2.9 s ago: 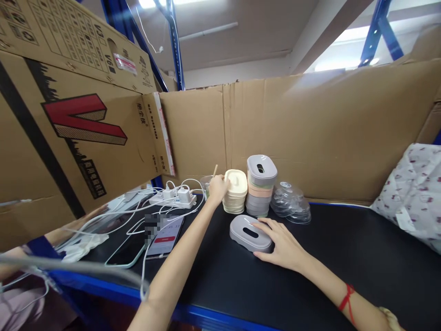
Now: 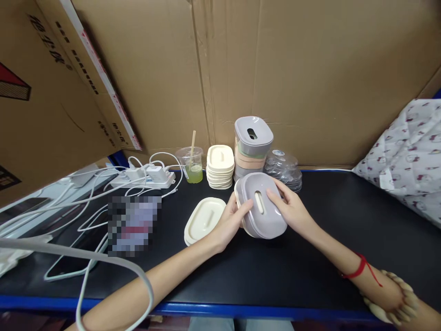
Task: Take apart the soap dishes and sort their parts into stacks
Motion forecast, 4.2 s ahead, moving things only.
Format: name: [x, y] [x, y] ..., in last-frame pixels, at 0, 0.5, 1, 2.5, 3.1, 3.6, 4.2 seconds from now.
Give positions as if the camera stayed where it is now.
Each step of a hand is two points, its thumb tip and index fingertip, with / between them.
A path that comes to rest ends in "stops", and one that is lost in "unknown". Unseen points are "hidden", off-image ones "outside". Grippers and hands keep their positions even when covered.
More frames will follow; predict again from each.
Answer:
gray slotted soap tray: [263, 205] [265, 206] [259, 211] [260, 225] [273, 240] [278, 220] [275, 223]
cream soap dish base: [258, 205] [255, 221] [250, 222] [254, 222] [265, 230] [270, 218] [268, 220]
clear plastic lid: [280, 161] [280, 161] [280, 161] [280, 161] [279, 162] [276, 213] [273, 217]
left hand: [254, 196]/[251, 187] [245, 192]/[257, 196] [242, 198]/[253, 194] [250, 193]/[249, 195] [245, 203]/[256, 212] [240, 199]/[260, 207] [246, 205]/[261, 213]
right hand: [265, 190]/[261, 179] [267, 188]/[261, 189] [253, 219]/[255, 183] [258, 199]/[251, 191] [269, 164]/[275, 152] [282, 228]/[275, 201] [276, 243]/[268, 207]

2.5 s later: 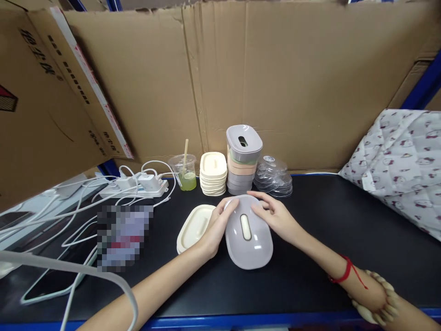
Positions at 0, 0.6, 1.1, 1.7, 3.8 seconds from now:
gray slotted soap tray: [248, 232] [261, 240] [266, 225] [263, 230] [329, 184]
cream soap dish base: [245, 228] [257, 235] [261, 224] [260, 225] hidden
clear plastic lid: [271, 166] [270, 167] [266, 218] [263, 223] [329, 179]
left hand: [242, 200]/[242, 201] [238, 209]/[249, 218] [233, 205]/[253, 213] [239, 212]/[254, 218] unknown
right hand: [250, 205]/[243, 197] [261, 170]/[266, 158] [273, 233]/[266, 207] [268, 248]/[260, 212] [300, 170]/[300, 159]

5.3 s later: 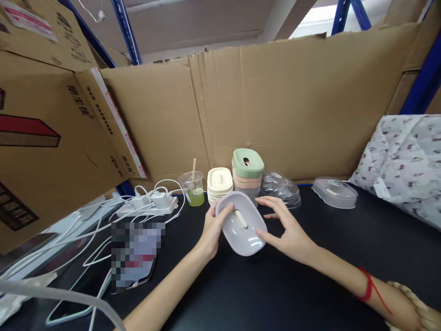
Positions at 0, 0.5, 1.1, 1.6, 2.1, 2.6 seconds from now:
gray slotted soap tray: [241, 223] [257, 239] [258, 236] [257, 229] [252, 223] [258, 231]
cream soap dish base: [240, 220] [255, 236] [256, 234] [255, 226] [250, 219] [255, 222]
clear plastic lid: [274, 183] [274, 183] [276, 184] [284, 171] [251, 211] [258, 227]
left hand: [236, 205]/[231, 201] [252, 216]/[250, 214] [247, 224]/[256, 231] [245, 223]/[251, 221] [239, 211]/[250, 207] [252, 221]/[247, 209]
right hand: [256, 228]/[254, 204] [260, 224]/[252, 221] [273, 192]/[277, 176] [289, 179]/[285, 172] [259, 236]/[256, 220] [261, 225]/[264, 198]

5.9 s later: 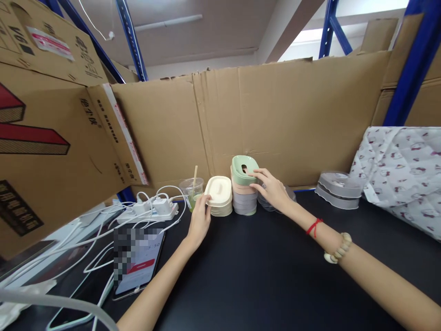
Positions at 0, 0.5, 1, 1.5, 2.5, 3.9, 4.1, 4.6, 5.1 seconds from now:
green slotted soap tray: [245, 169] [251, 162] [240, 196] [261, 219] [254, 226] [257, 243] [254, 237] [244, 218] [242, 218]
cream soap dish base: [218, 190] [216, 191] [221, 205] [239, 219] [253, 224] [254, 241] [252, 235] [241, 216] [240, 217]
clear plastic lid: [270, 190] [270, 190] [270, 190] [270, 190] [270, 190] [271, 194] [274, 191] [244, 212] [242, 213]
left hand: [209, 204]/[212, 199] [214, 206]/[205, 200] [244, 235]/[227, 217] [270, 261]/[251, 241] [249, 219]/[245, 210] [244, 228]/[254, 232] [244, 228]/[248, 229] [238, 211]/[232, 209] [239, 213]/[232, 214]
right hand: [252, 183]/[247, 176] [259, 178]/[256, 172] [255, 222]/[248, 208] [258, 219]/[258, 203] [253, 230]/[252, 208] [266, 205]/[263, 194] [271, 198]/[272, 188] [255, 228]/[253, 210] [250, 233]/[248, 216]

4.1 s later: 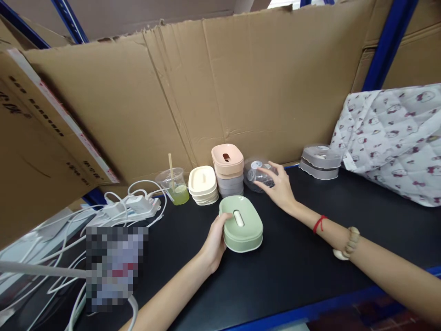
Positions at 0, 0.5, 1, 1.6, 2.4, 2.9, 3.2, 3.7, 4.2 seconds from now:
green slotted soap tray: [241, 222] [227, 205] [225, 206] [225, 205] [268, 148] [296, 169] [293, 174] [294, 170] [291, 168]
cream soap dish base: [239, 220] [224, 204] [223, 204] [225, 204] hidden hidden hidden hidden hidden
clear plastic lid: [259, 172] [226, 199] [225, 200] [225, 201] [268, 157] [297, 165] [293, 170] [294, 166] [292, 164]
left hand: [230, 215]/[235, 214] [218, 199]/[216, 196] [219, 202]/[216, 202] [219, 206]/[214, 198] [216, 198]/[209, 192] [225, 206]/[222, 202] [228, 208]/[225, 205] [230, 210]/[228, 209] [230, 210]/[228, 211]
right hand: [257, 179]/[257, 169] [239, 214]/[236, 196] [235, 220]/[232, 202] [235, 225]/[235, 198] [270, 179]/[290, 160] [300, 163]/[306, 164] [294, 173]/[294, 169] [297, 179]/[293, 179] [293, 178]/[287, 173]

